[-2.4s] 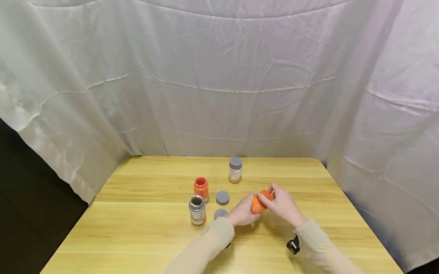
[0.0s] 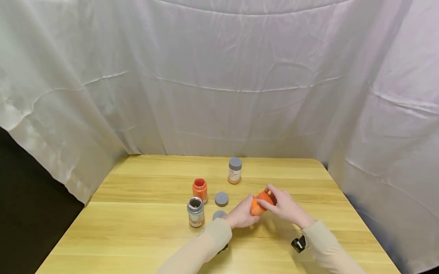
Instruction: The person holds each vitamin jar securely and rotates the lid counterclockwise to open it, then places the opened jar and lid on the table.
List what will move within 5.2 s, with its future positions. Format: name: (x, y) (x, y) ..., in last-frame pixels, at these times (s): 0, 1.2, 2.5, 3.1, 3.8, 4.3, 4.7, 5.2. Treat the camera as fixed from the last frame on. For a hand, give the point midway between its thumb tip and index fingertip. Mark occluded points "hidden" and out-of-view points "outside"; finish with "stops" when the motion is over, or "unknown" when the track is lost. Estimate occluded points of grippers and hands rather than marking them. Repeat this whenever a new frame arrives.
left hand: (261, 211) (262, 205) (259, 201) (259, 202) (261, 207) (261, 208) stops
right hand: (262, 199) (265, 200) (263, 190) (264, 193) (263, 196) (264, 198) stops

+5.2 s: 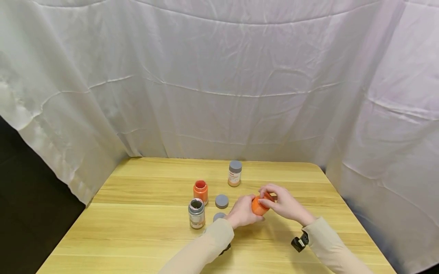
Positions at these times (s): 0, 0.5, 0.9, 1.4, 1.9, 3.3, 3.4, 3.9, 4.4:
orange vitamin jar: (257, 207) (257, 208) (256, 207) (256, 207) (255, 206) (252, 193) (252, 193) stops
orange jar lid: (267, 199) (266, 200) (267, 199) (267, 199) (267, 198) (276, 191) (276, 192) (275, 196) (274, 199)
left hand: (263, 212) (263, 213) (263, 211) (263, 212) (262, 212) (258, 194) (257, 194) stops
right hand: (261, 201) (261, 198) (263, 198) (264, 198) (264, 199) (274, 191) (274, 191) (274, 198) (273, 201)

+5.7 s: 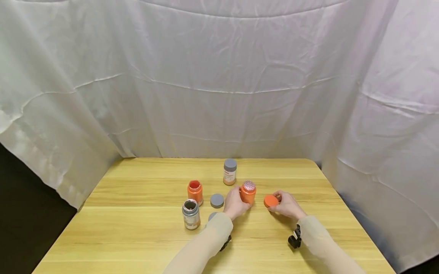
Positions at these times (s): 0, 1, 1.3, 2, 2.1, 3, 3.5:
left hand: (248, 198) (249, 198) (249, 198) (247, 186) (248, 181) (240, 164) (240, 165)
right hand: (271, 204) (273, 203) (274, 203) (275, 192) (277, 186) (270, 184) (270, 185)

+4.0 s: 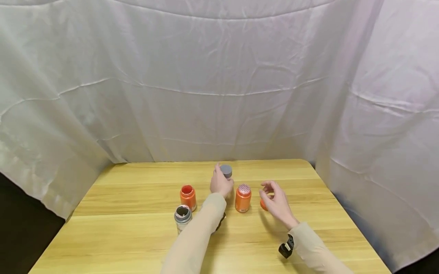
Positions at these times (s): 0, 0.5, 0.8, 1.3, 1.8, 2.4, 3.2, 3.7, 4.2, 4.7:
gray vitamin jar with white label and gray lid: (226, 175) (225, 175) (224, 173) (227, 164) (237, 168) (245, 190) (244, 216) (243, 223) stops
left hand: (226, 172) (228, 177) (227, 174) (230, 163) (241, 166) (249, 189) (247, 218) (245, 224) stops
right hand: (262, 188) (261, 189) (259, 189) (258, 187) (257, 184) (257, 185) (248, 207) (245, 213) stops

